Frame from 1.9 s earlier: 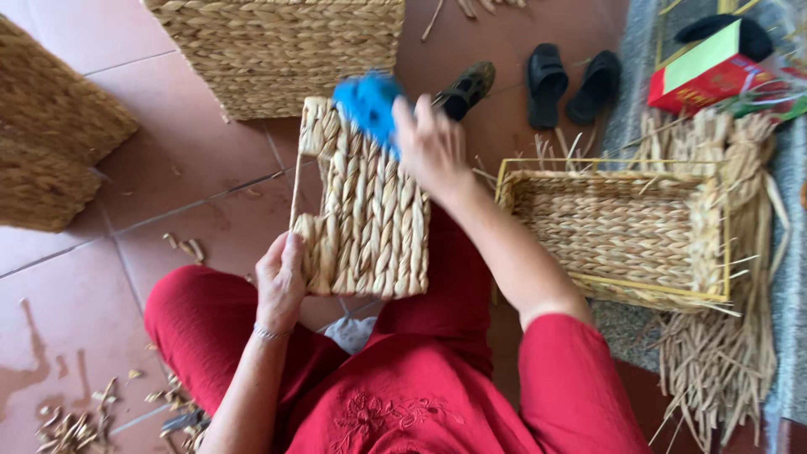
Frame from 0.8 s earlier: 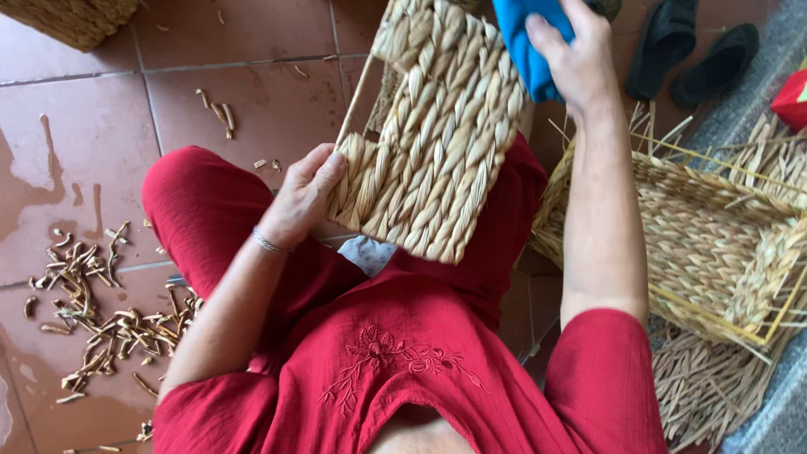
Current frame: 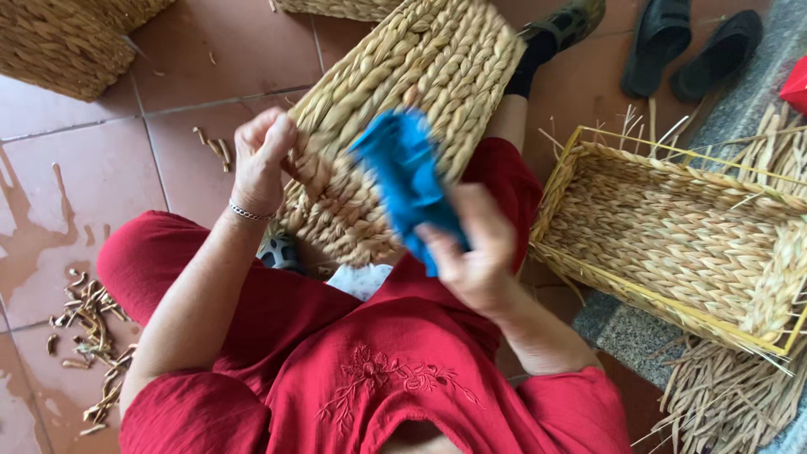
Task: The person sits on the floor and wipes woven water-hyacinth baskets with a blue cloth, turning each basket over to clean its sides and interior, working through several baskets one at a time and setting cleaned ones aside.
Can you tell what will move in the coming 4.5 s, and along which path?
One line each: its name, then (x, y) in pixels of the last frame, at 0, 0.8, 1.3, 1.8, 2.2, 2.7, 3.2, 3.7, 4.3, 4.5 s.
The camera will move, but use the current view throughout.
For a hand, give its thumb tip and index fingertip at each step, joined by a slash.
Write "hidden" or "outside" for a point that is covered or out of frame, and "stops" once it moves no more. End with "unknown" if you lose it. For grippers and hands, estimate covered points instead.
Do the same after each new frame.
blue cloth: (409, 183) (457, 60) (331, 162) (314, 178) (435, 49) (291, 214) (490, 47) (529, 82) (525, 72) (515, 62)
woven basket with handle slots: (397, 126) (375, 152) (392, 156) (385, 154) (374, 143) (386, 122) (399, 130) (420, 146) (419, 138) (413, 136)
left hand: (289, 119)/(291, 146) (278, 173)/(277, 190) (277, 175)/(274, 194) (275, 172)/(273, 188) (283, 159)/(281, 178) (265, 146)/(287, 160) (311, 155)/(308, 174) (357, 183)/(351, 196) (351, 180)/(344, 191) (345, 178)/(339, 194)
right hand: (426, 220)/(438, 191) (457, 76)/(472, 48) (377, 174)/(367, 161) (351, 198)/(344, 172) (443, 78)/(449, 62) (330, 222)/(305, 202) (493, 69)/(514, 42) (527, 102)/(553, 82) (519, 94)/(547, 70) (514, 84)/(540, 58)

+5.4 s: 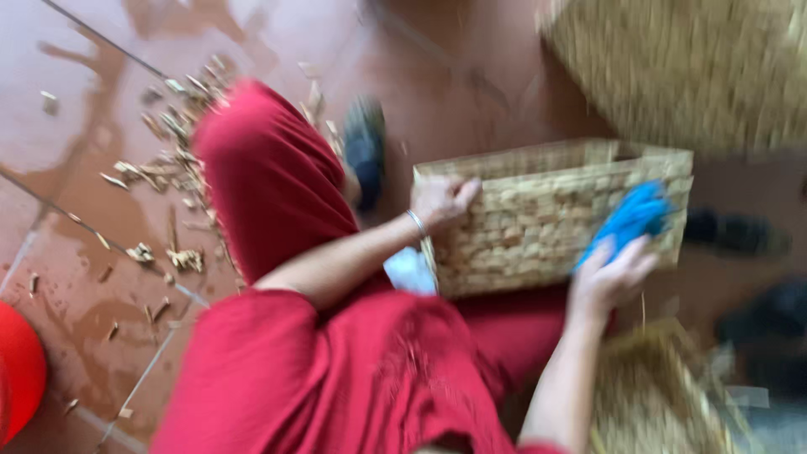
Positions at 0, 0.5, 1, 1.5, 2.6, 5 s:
blue cloth: (628, 221) (626, 155) (470, 173) (687, 145) (490, 149) (619, 239)
woven basket with handle slots: (552, 217) (550, 190) (550, 186) (543, 189) (549, 180) (483, 200)
left hand: (477, 185)/(459, 197) (472, 140)/(460, 152) (463, 133)/(455, 144) (466, 141)/(454, 155) (466, 135)/(456, 146) (410, 149)/(400, 160)
right hand: (604, 241)/(645, 236) (618, 187)/(627, 193) (483, 209)/(490, 186) (662, 163)/(678, 174) (504, 193)/(510, 165) (620, 249)/(647, 242)

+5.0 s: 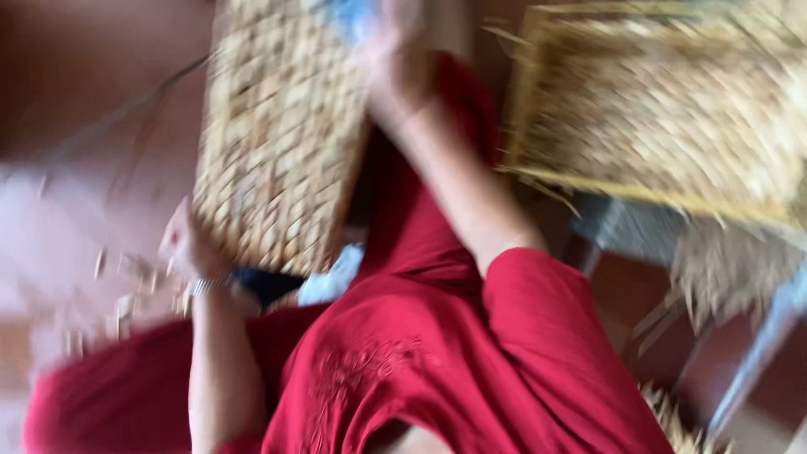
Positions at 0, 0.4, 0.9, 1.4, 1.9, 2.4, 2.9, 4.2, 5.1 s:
blue cloth: (349, 18) (259, 262) (294, 142) (319, 83) (268, 246) (277, 22) (256, 62) (354, 67) (201, 243)
woven basket with handle slots: (280, 132) (256, 103) (240, 104) (269, 102) (273, 100) (274, 110) (289, 109) (294, 27) (262, 83)
left hand: (183, 195)/(194, 209) (193, 178)/(200, 191) (163, 187)/(172, 197) (183, 224)/(193, 226) (171, 207)/(194, 222) (175, 216)/(201, 233) (189, 213)/(212, 224) (219, 114)/(220, 113) (140, 160)/(182, 161)
right hand: (362, 21)/outside (282, 261)/(264, 259) (292, 164)/(300, 133) (341, 103)/(344, 82) (300, 247)/(282, 236) (296, 57)/(310, 19) (301, 77)/(297, 77) (382, 102)/(392, 48) (293, 247)/(253, 227)

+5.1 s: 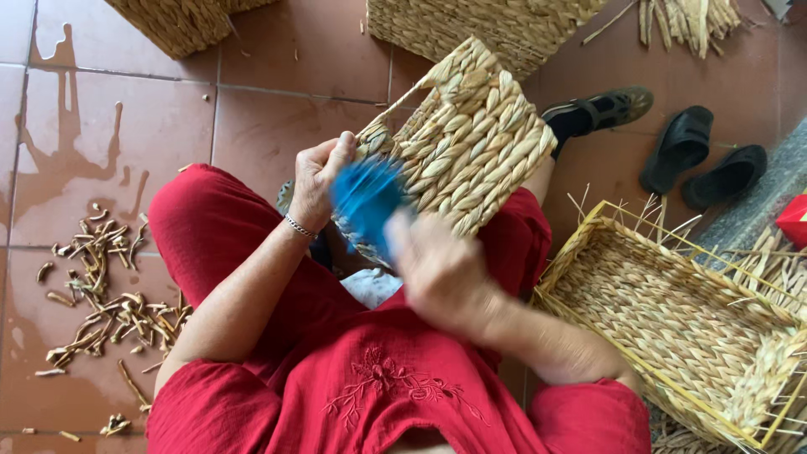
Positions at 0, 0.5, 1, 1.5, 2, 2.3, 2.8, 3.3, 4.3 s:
blue cloth: (369, 204) (511, 74) (481, 111) (505, 153) (473, 227) (492, 222) (513, 169) (412, 231) (304, 203)
woven basket with handle slots: (448, 151) (433, 179) (430, 179) (386, 187) (364, 206) (405, 178) (401, 183) (399, 191) (410, 165)
left hand: (349, 141)/(361, 158) (362, 141)/(368, 161) (372, 123)/(378, 138) (355, 96)/(331, 60) (288, 137)/(295, 125) (293, 148)/(311, 120) (291, 153)/(285, 147) (275, 151)/(310, 144) (250, 155)/(296, 146)
right hand: (416, 246)/(410, 216) (514, 104)/(534, 94) (503, 142)/(519, 120) (518, 174)/(523, 162) (477, 235)/(472, 225) (483, 234)/(488, 227) (507, 176)/(529, 155) (445, 253)/(435, 232) (328, 205)/(297, 189)

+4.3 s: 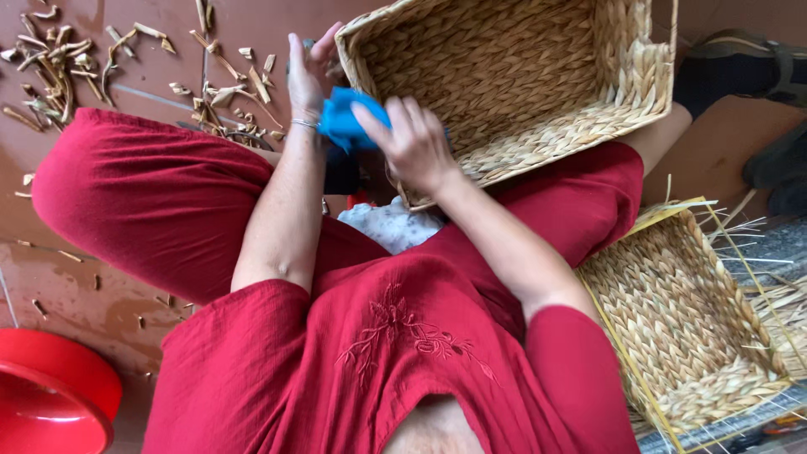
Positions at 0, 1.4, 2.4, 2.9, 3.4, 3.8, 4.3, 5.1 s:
blue cloth: (351, 120) hidden (638, 121) (410, 187) (643, 112) (735, 122) (470, 134) (408, 160)
woven basket with handle slots: (504, 88) (490, 85) (474, 97) (488, 90) (489, 64) (515, 98) (492, 62) (525, 32)
left hand: (276, 4)/outside (337, 7)/outside (327, 2)/outside (334, 2)/outside (415, 197)/(417, 162) (420, 150)/(410, 156) (360, 82)/(359, 94) (367, 76)/(367, 91)

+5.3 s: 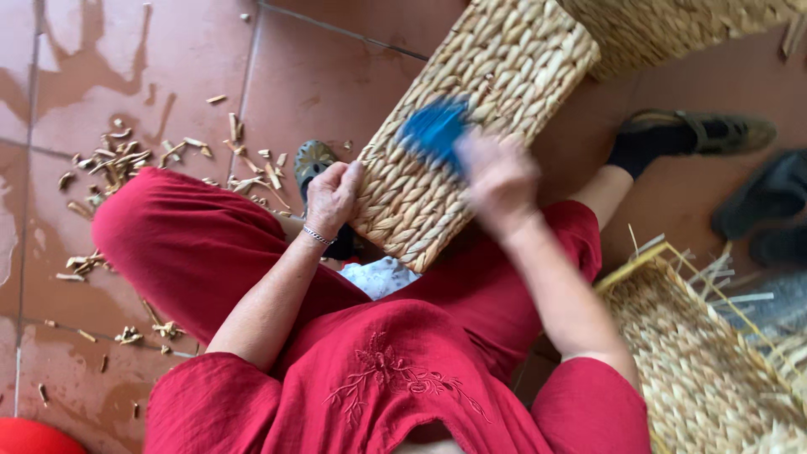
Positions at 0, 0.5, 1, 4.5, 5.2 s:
blue cloth: (436, 132) (567, 156) (534, 195) (789, 46) (666, 124)
woven basket with handle slots: (469, 130) (485, 109) (306, 48) hidden hidden
woven rectangular basket: hidden hidden hidden outside (471, 146)
left hand: (356, 166)/(357, 179) (371, 131)/(365, 151) outside outside (346, 129)/(337, 108)
right hand: (477, 158)/(466, 145) (567, 157)/(575, 145) (538, 195)/(544, 185) outside (666, 132)/(678, 113)

